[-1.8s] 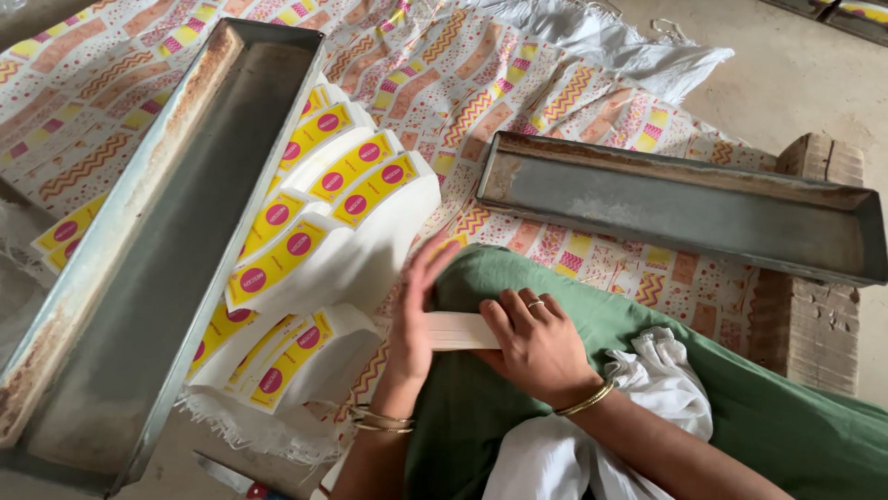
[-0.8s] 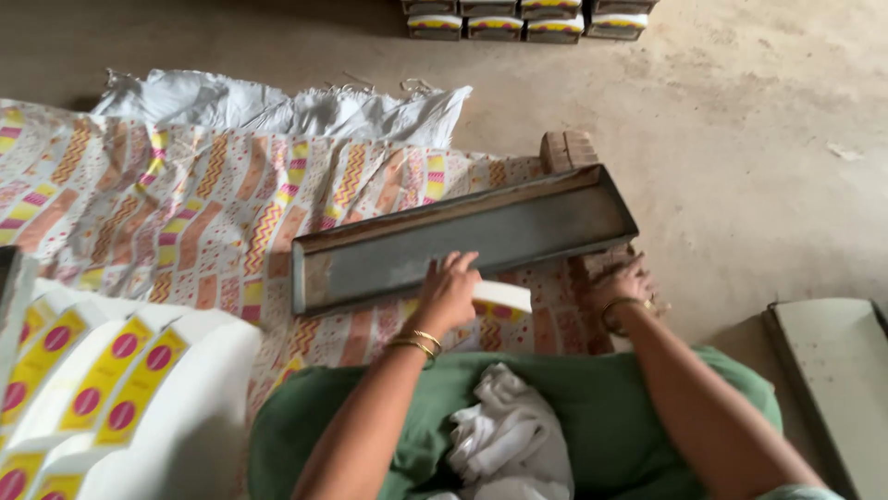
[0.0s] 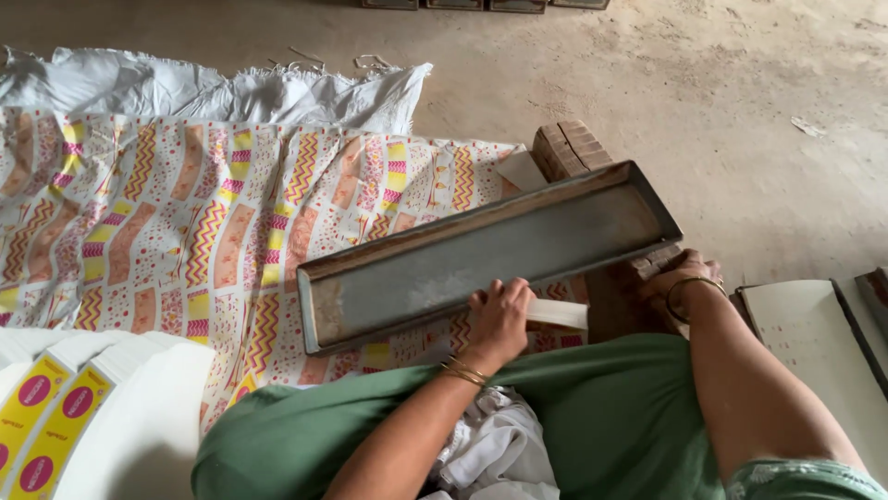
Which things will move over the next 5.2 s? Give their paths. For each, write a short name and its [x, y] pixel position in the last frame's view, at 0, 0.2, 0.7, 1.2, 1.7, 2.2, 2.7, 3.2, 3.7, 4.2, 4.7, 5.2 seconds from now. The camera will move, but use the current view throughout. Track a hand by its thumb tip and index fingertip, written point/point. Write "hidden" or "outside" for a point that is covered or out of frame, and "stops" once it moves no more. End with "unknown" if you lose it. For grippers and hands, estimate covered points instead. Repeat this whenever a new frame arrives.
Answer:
stack of yellow and white paper labels: [548, 314] [551, 327] [412, 290] [344, 290] [335, 298] [335, 293] [326, 293] stops
stack of yellow and white paper labels: hidden hidden hidden hidden hidden hidden hidden hidden [46, 400] outside [32, 395] outside
long shallow metal tray: [488, 257] [497, 263] [515, 254] [501, 259] stops
wooden beam block: [631, 250] [622, 252] [693, 327] stops
left hand: [519, 316]/[532, 302] [522, 330]/[535, 314] [381, 263]/[392, 254] [303, 284]/[284, 258] [319, 326]/[312, 272] [328, 310]/[316, 270] [106, 384]/[31, 361] [44, 389]/[41, 381] outside outside outside outside
right hand: [636, 296]/[679, 261] [641, 300]/[690, 257] [412, 299]/[423, 258] [347, 312]/[366, 304] [334, 294]/[344, 273] [342, 313]/[339, 274] [307, 305]/[298, 292] [56, 313]/[77, 339] [7, 371]/[75, 350] outside [12, 409]/[35, 381] outside

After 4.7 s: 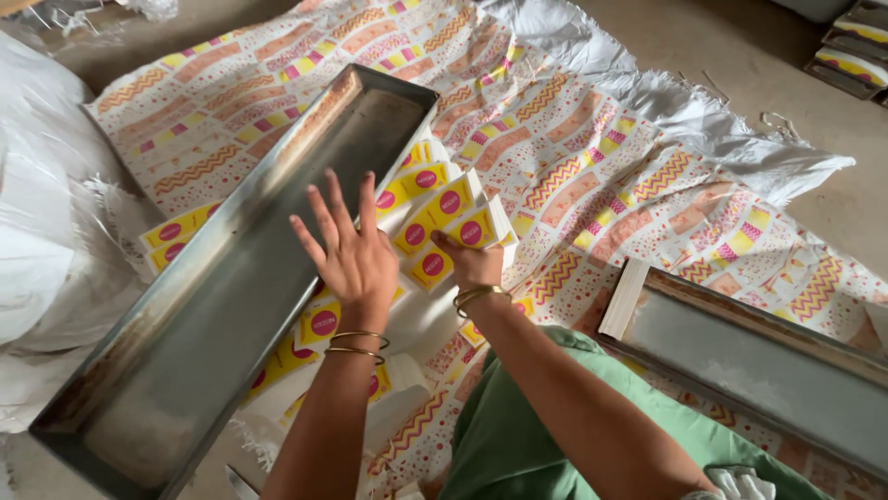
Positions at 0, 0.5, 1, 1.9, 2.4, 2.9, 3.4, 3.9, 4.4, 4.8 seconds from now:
stack of yellow and white paper labels: [444, 233] [441, 232] [430, 238] [795, 451] [784, 472] [772, 497] outside outside outside [638, 455]
left hand: [373, 226]/[371, 179] [369, 234]/[360, 190] [370, 230]/[362, 189] [489, 279]/[487, 254] unknown

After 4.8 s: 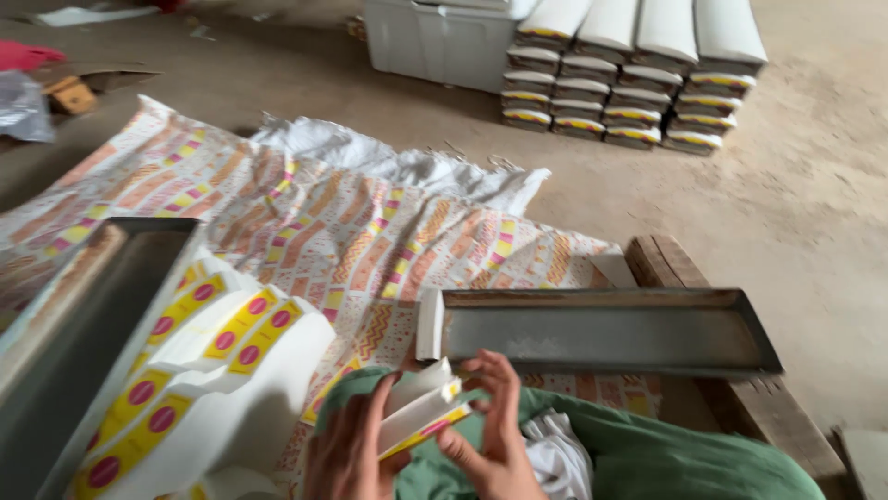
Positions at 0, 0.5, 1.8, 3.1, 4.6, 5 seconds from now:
stack of yellow and white paper labels: [420, 414] [348, 436] [378, 431] [350, 444] [463, 316] [474, 318]
left hand: [406, 479]/[398, 394] [319, 441]/[310, 406] [361, 404]/[333, 371] [332, 482]/[323, 421] [441, 351]/[441, 313] [448, 347]/[452, 308]
right hand: [448, 429]/[471, 362] [376, 450]/[367, 380] [417, 403]/[376, 362] [371, 471]/[374, 404] [481, 324]/[490, 309] [475, 326]/[482, 313]

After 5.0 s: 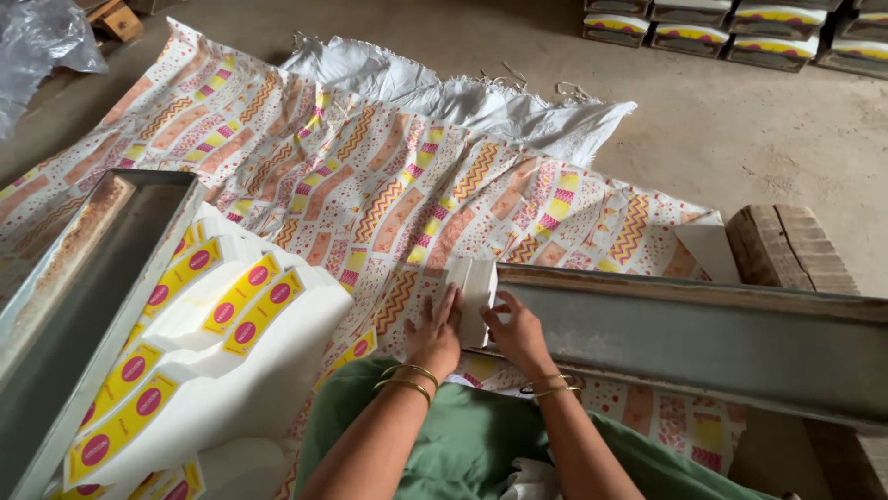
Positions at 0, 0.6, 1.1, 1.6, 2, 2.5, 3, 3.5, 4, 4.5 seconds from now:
stack of yellow and white paper labels: [477, 301] [473, 307] [467, 309] [471, 296] [464, 310] [458, 304] stops
stack of yellow and white paper labels: hidden hidden hidden hidden hidden [247, 303] [242, 303] [251, 300] [250, 309] [214, 323]
left hand: [448, 331]/[456, 285] [443, 320]/[463, 281] [446, 326]/[471, 284] [480, 286]/[464, 249] [457, 274]/[444, 249] [285, 308]/[240, 262] [263, 298]/[245, 280] [260, 307]/[260, 305] [174, 326]/[170, 293] [164, 334]/[170, 296]
right hand: [481, 309]/[493, 291] [486, 311]/[487, 300] [474, 320]/[477, 292] [471, 336]/[480, 287] [479, 330]/[485, 292] [451, 314]/[446, 304] [311, 244]/[316, 254] [258, 264]/[275, 281] [244, 284]/[281, 278] [200, 302]/[234, 287]

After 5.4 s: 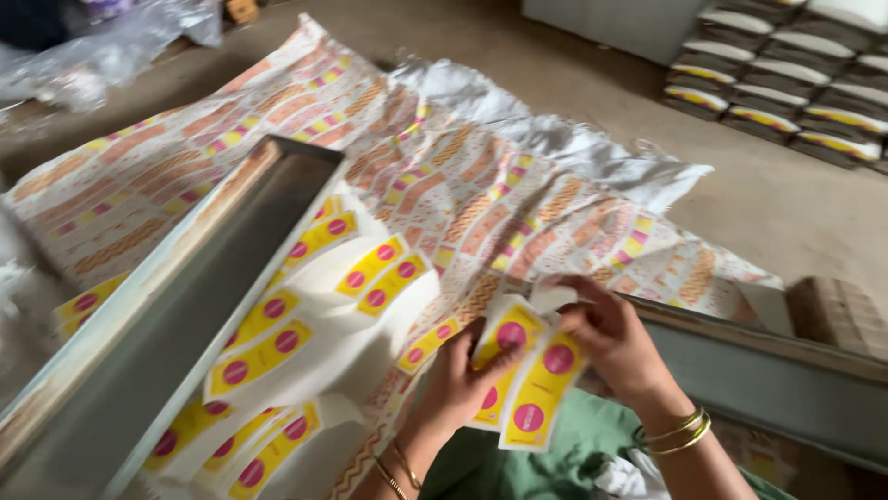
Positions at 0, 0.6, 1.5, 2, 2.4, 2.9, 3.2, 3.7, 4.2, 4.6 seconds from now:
stack of yellow and white paper labels: [520, 375] [623, 396] [631, 428] [595, 415] [465, 413] [465, 421] [490, 428] [505, 431] [466, 414] [470, 413]
left hand: [525, 359]/[512, 338] [627, 413]/[604, 376] [653, 403]/[626, 386] [575, 450]/[567, 378] [449, 434]/[465, 394] [403, 437]/[395, 393] [495, 384]/[472, 339] [467, 378]/[458, 350] [376, 373]/[386, 351] [406, 419]/[422, 361]
right hand: [565, 320]/[545, 304] [604, 410]/[626, 401] [648, 411]/[622, 398] [621, 426]/[583, 393] [478, 452]/[492, 374] [482, 444]/[494, 399] [488, 444]/[501, 395] [593, 385]/[517, 363] [478, 443]/[488, 386] [478, 441]/[491, 384]

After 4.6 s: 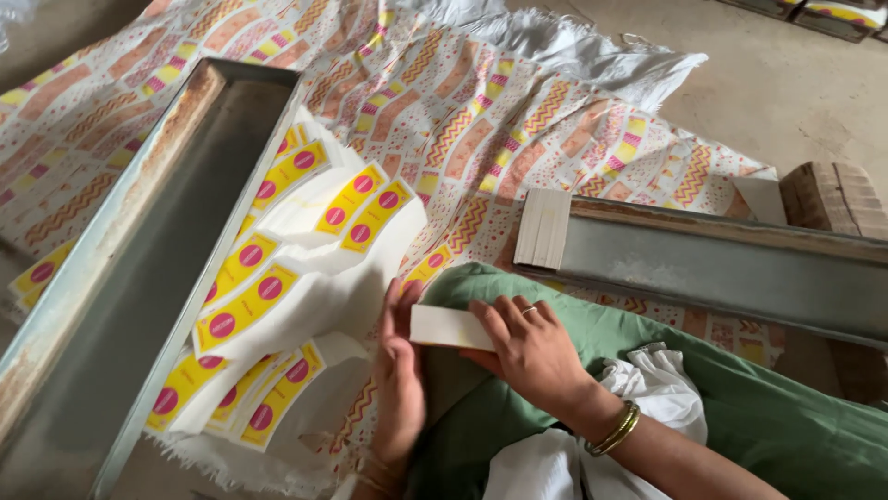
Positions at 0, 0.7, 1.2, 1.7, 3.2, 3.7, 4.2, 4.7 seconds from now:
stack of yellow and white paper labels: [458, 328] [558, 265] [596, 226] [583, 224] [587, 226] [583, 226] stops
left hand: [394, 341]/[405, 285] [495, 256]/[491, 203] [576, 209]/[569, 190] [558, 242]/[568, 209] [581, 200]/[578, 170] [590, 207]/[598, 176] [530, 130]/[527, 106] [358, 277]/[358, 267]
right hand: [470, 353]/[477, 298] [561, 300]/[563, 274] [583, 228]/[600, 242] [578, 240]/[585, 217] [573, 270]/[593, 204] [574, 268]/[590, 207] [608, 250]/[610, 225] [447, 374]/[454, 361]

